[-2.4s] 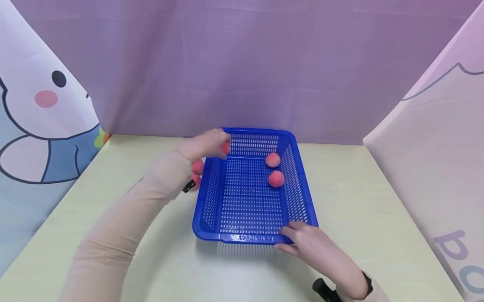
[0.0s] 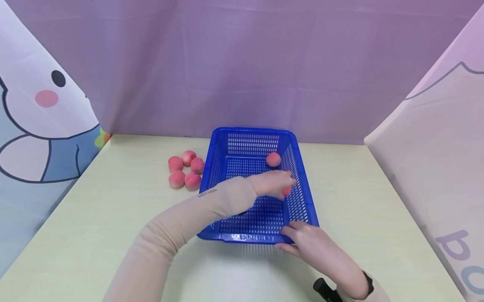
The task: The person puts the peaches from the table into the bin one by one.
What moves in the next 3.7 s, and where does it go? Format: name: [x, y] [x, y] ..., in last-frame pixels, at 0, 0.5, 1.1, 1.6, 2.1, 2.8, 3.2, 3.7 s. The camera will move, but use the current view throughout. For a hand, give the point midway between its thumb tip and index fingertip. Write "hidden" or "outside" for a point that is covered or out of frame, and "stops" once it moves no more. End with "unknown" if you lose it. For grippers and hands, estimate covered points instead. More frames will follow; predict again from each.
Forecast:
left hand: [289, 194] [289, 198] [286, 200] [283, 202] [283, 202] [285, 199] [283, 193] [286, 183]

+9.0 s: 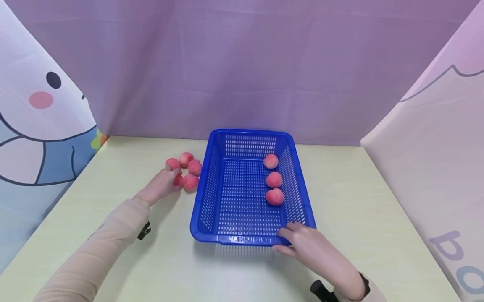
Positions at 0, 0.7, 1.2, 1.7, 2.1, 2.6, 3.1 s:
pink peach: [177, 180] [171, 180] [171, 179] [173, 175] [177, 169] [188, 162] hidden
left hand: [179, 179] [172, 181] [171, 181] [175, 176] [179, 172] [191, 166] unknown

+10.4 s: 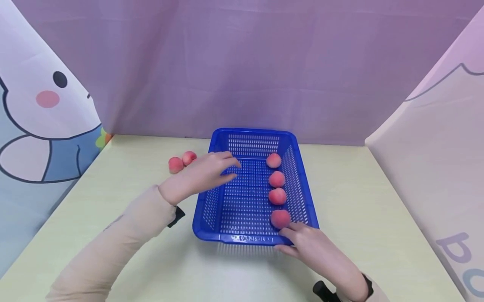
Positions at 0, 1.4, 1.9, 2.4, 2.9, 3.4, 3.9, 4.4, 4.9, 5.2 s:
pink peach: [194, 181] [194, 181] [194, 181] [194, 181] [195, 181] [195, 181] [195, 180] [191, 176] [192, 165] [197, 159]
left hand: [237, 173] [195, 173] [197, 176] [199, 179] [199, 180] [199, 181] [199, 179] [192, 177] [191, 168] [196, 162]

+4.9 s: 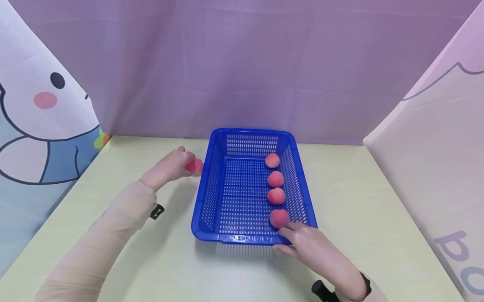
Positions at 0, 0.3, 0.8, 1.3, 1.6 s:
pink peach: [190, 166] [195, 160] [204, 155] [219, 150] hidden
left hand: [190, 168] [195, 162] [206, 155] [219, 149] unknown

